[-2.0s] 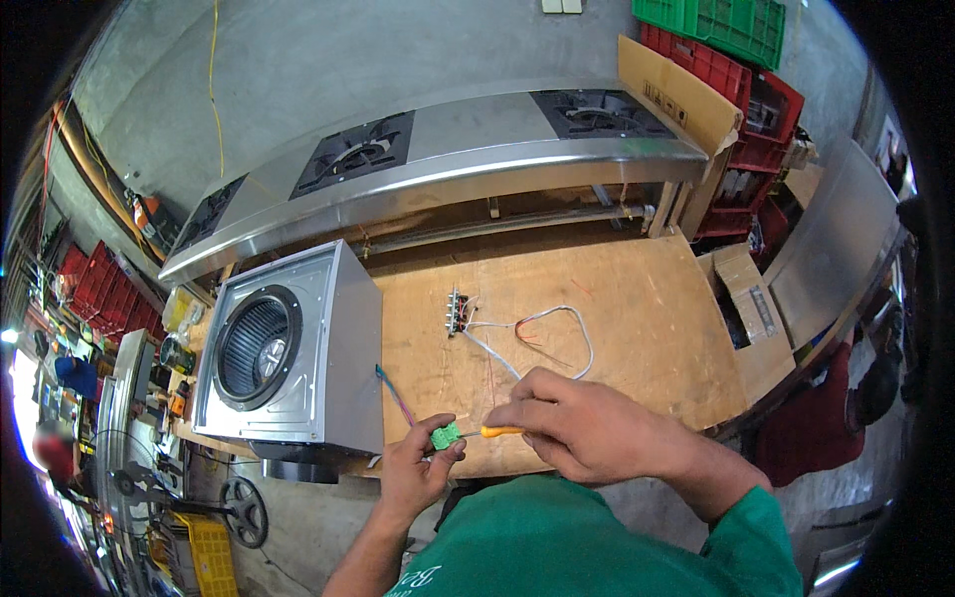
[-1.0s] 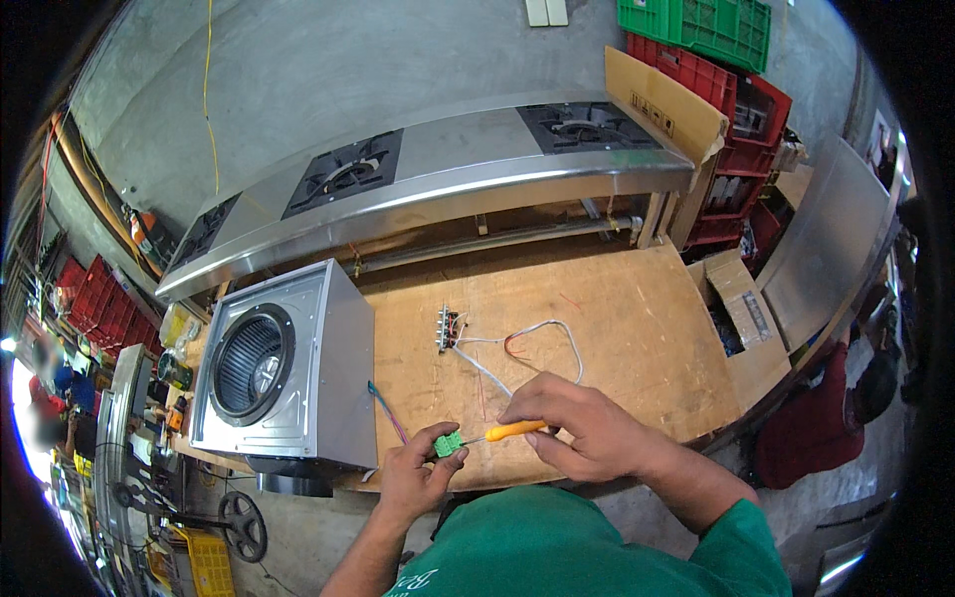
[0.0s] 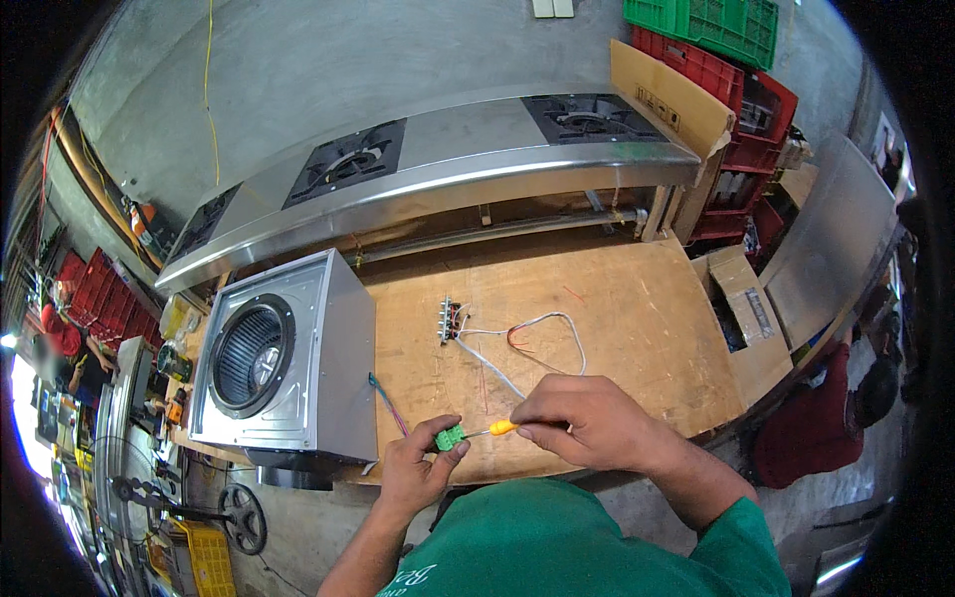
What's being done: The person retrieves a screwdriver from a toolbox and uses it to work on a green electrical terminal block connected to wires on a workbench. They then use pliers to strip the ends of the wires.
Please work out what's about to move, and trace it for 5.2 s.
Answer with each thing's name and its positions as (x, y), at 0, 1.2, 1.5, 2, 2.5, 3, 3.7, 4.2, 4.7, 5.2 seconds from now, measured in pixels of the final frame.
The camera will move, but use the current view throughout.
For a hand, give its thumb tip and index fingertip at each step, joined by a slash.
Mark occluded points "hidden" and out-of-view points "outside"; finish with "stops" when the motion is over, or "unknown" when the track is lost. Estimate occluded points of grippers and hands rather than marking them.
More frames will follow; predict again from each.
green terminal block: (449, 437) (451, 444) (458, 443) (459, 443) (458, 443) (457, 443) (458, 443) (457, 451) (462, 452) (463, 447)
right hand: (534, 437)/(520, 419) (518, 459)/(493, 436) (535, 444)/(509, 414) (542, 448)/(522, 407) (548, 461)/(517, 425) (539, 455)/(516, 422) (550, 444)/(535, 432) (540, 452)/(532, 432) (541, 458)/(519, 421) (533, 457)/(515, 426)

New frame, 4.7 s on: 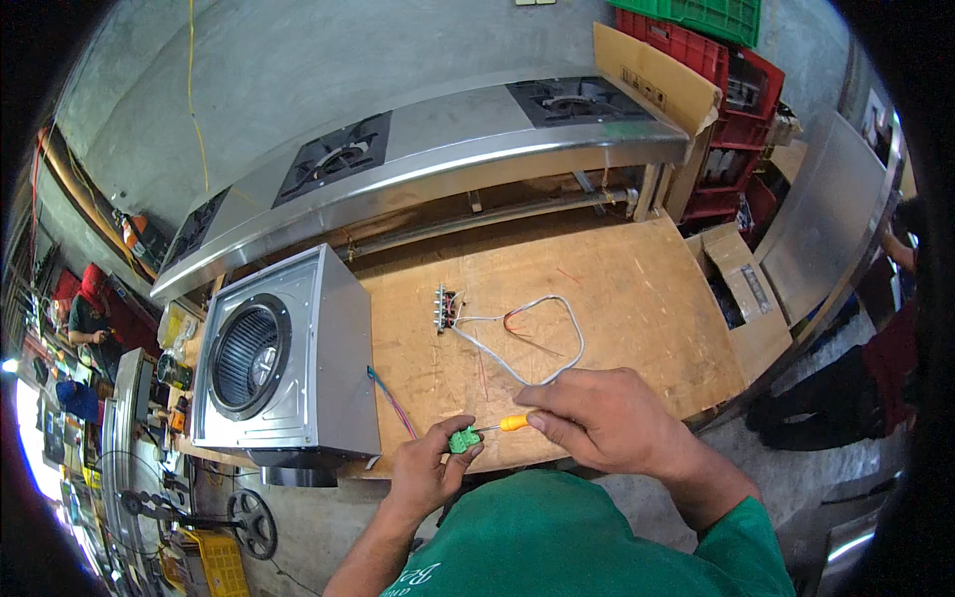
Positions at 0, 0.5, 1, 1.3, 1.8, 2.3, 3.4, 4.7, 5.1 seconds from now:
yellow-handled screwdriver: (518, 422) (509, 422) (521, 409) (518, 409) (515, 408) (511, 404) (519, 405) (529, 401) (529, 391)
left hand: (476, 446)/(465, 421) (479, 442)/(469, 417) (477, 439)/(465, 414) (477, 437)/(465, 412) (469, 435)/(458, 411) (468, 433)/(457, 407) (479, 442)/(468, 415) (447, 422)/(487, 460) (443, 407)/(487, 441)
right hand: (544, 439)/(519, 402) (535, 438)/(515, 407) (548, 423)/(528, 389) (547, 427)/(524, 389) (547, 421)/(523, 394) (545, 418)/(528, 398) (548, 416)/(519, 385) (546, 379)/(529, 360) (550, 363)/(539, 354)

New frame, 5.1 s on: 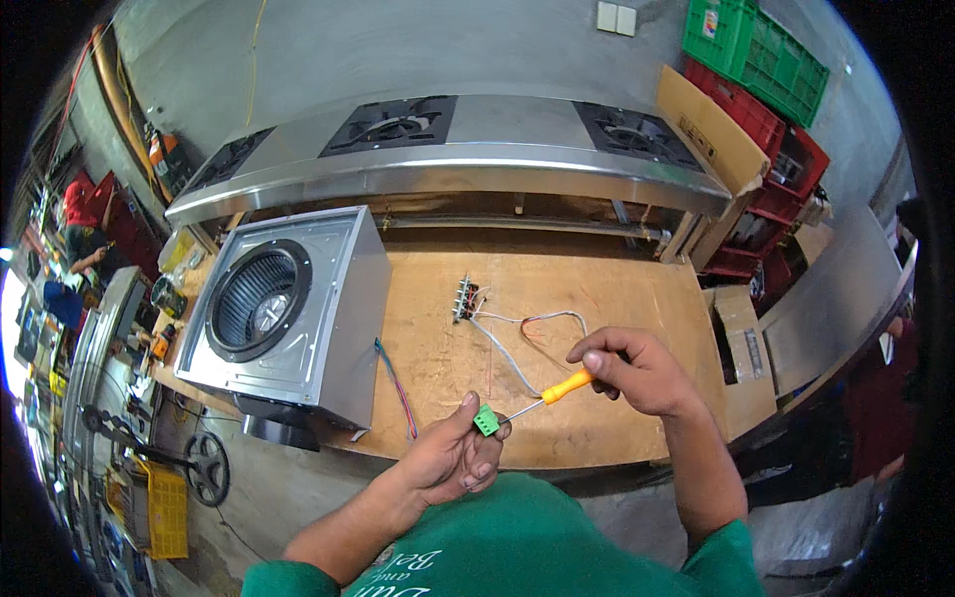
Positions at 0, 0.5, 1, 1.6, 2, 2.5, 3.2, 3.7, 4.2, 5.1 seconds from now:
green terminal block: (486, 421) (458, 408) (349, 362) (319, 358) (327, 351) (347, 357) (356, 359) (358, 360) (353, 358) (348, 356)
yellow-handled screwdriver: (555, 393) (535, 381) (423, 337) (357, 348) (364, 343) (406, 350) (410, 352) (403, 348) stops
left hand: (463, 393)/(502, 434) (437, 380)/(475, 420) (357, 380)/(361, 348) (327, 374)/(320, 345) (334, 367)/(332, 344) (352, 370)/(349, 347) (363, 374)/(357, 352) (364, 375)/(357, 351) (360, 370)/(356, 349) (355, 369)/(351, 345)
right hand: (583, 370)/(571, 359) (562, 383)/(549, 349) (448, 352)/(443, 326) (374, 353)/(377, 334) (382, 341)/(383, 322) (423, 343)/(427, 320) (425, 355)/(434, 331) (423, 344)/(420, 327) (425, 345)/(426, 332) (420, 346)/(422, 338)

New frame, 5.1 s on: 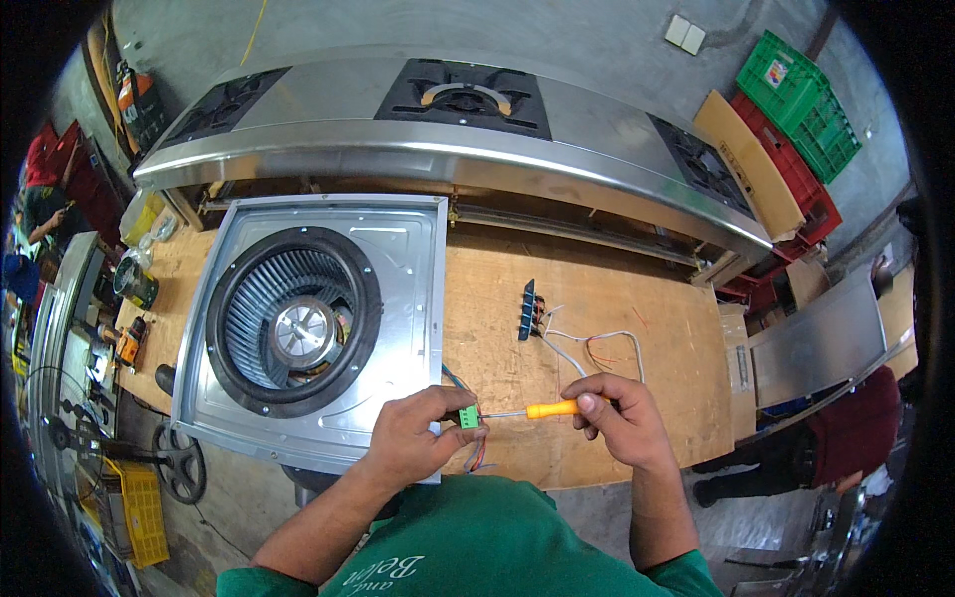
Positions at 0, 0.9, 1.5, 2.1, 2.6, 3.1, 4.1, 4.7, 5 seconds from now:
right hand: (575, 409)/(567, 395) (581, 400)/(575, 373) (582, 401)/(575, 375) (574, 404)/(572, 371) (578, 395)/(572, 367) (576, 406)/(573, 387) (570, 410)/(561, 392) (571, 409)/(563, 379) (576, 405)/(567, 376)

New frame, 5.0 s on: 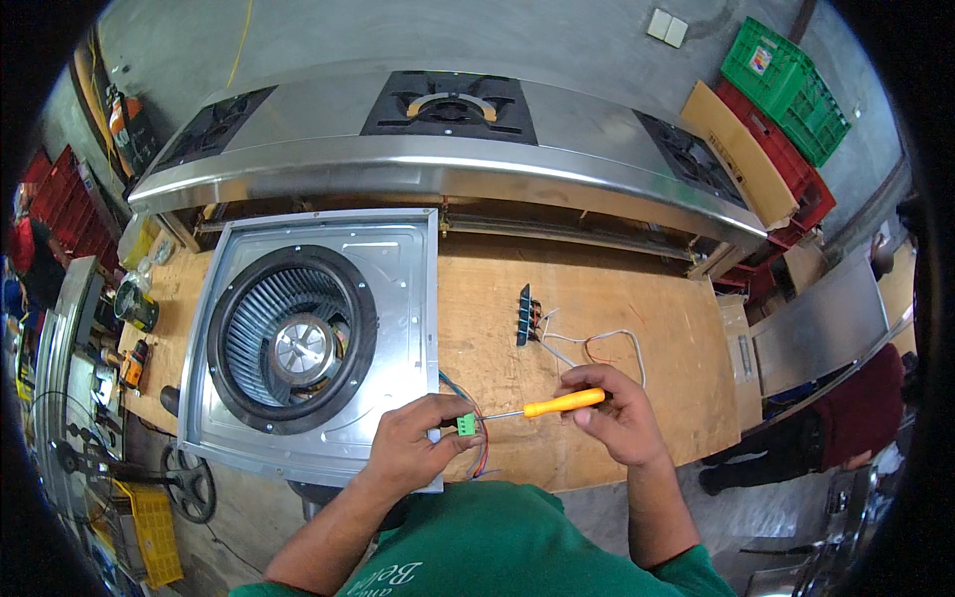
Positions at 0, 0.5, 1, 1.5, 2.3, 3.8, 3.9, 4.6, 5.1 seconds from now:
green terminal block: (466, 424) (467, 425) (468, 425) (465, 425) (472, 424) (443, 424) (447, 430) (466, 430) (464, 430)
yellow-handled screwdriver: (542, 407) (546, 408) (543, 408) (541, 408) (544, 408) (526, 425) (529, 428) (544, 427) (559, 414)
right hand: (573, 409)/(563, 380) (576, 404)/(568, 381) (575, 403)/(563, 380) (570, 408)/(559, 389) (573, 392)/(555, 392) (565, 447)/(553, 419) (562, 449)/(550, 423) (571, 440)/(565, 418) (585, 430)/(583, 406)

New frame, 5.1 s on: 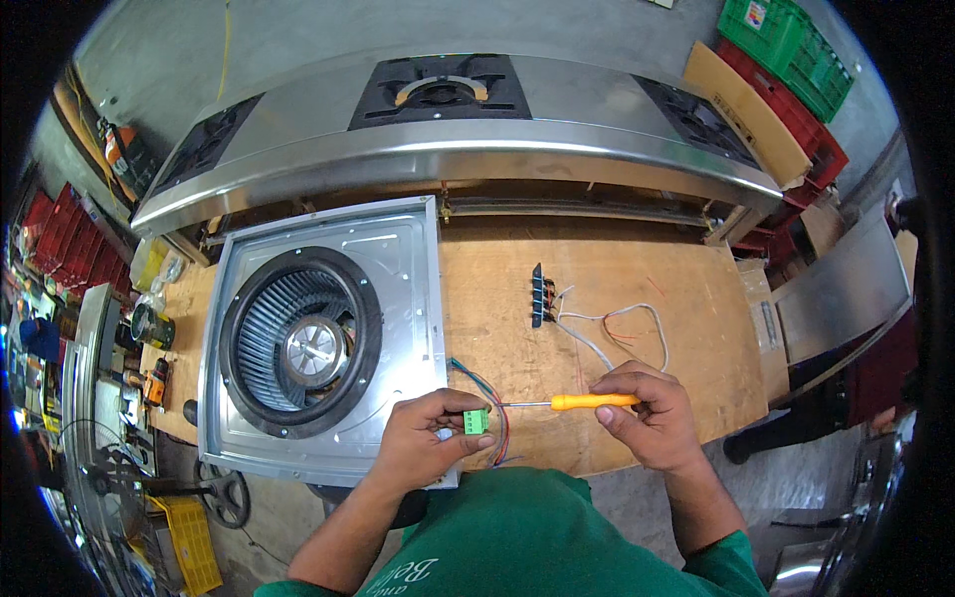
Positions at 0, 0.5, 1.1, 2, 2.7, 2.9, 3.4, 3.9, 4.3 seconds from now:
green terminal block: (475, 422) (471, 425) (479, 428) (480, 423) (476, 419) (477, 420) (477, 420) (475, 420) (455, 407)
yellow-handled screwdriver: (570, 401) (551, 410) (557, 411) (557, 399) (553, 396) (557, 400) (553, 400) (552, 404) (563, 398)
left hand: (488, 444)/(479, 408) (486, 446)/(475, 410) (492, 452)/(483, 415) (488, 438)/(486, 407) (489, 435)/(481, 404) (488, 435)/(480, 404) (490, 438)/(482, 403) (489, 435)/(482, 402) (467, 421)/(463, 383)
right hand: (598, 417)/(595, 392) (580, 418)/(573, 401) (588, 414)/(578, 387) (592, 395)/(580, 375) (587, 398)/(578, 365) (587, 400)/(578, 371) (584, 406)/(575, 381) (579, 404)/(569, 399) (589, 411)/(585, 389)

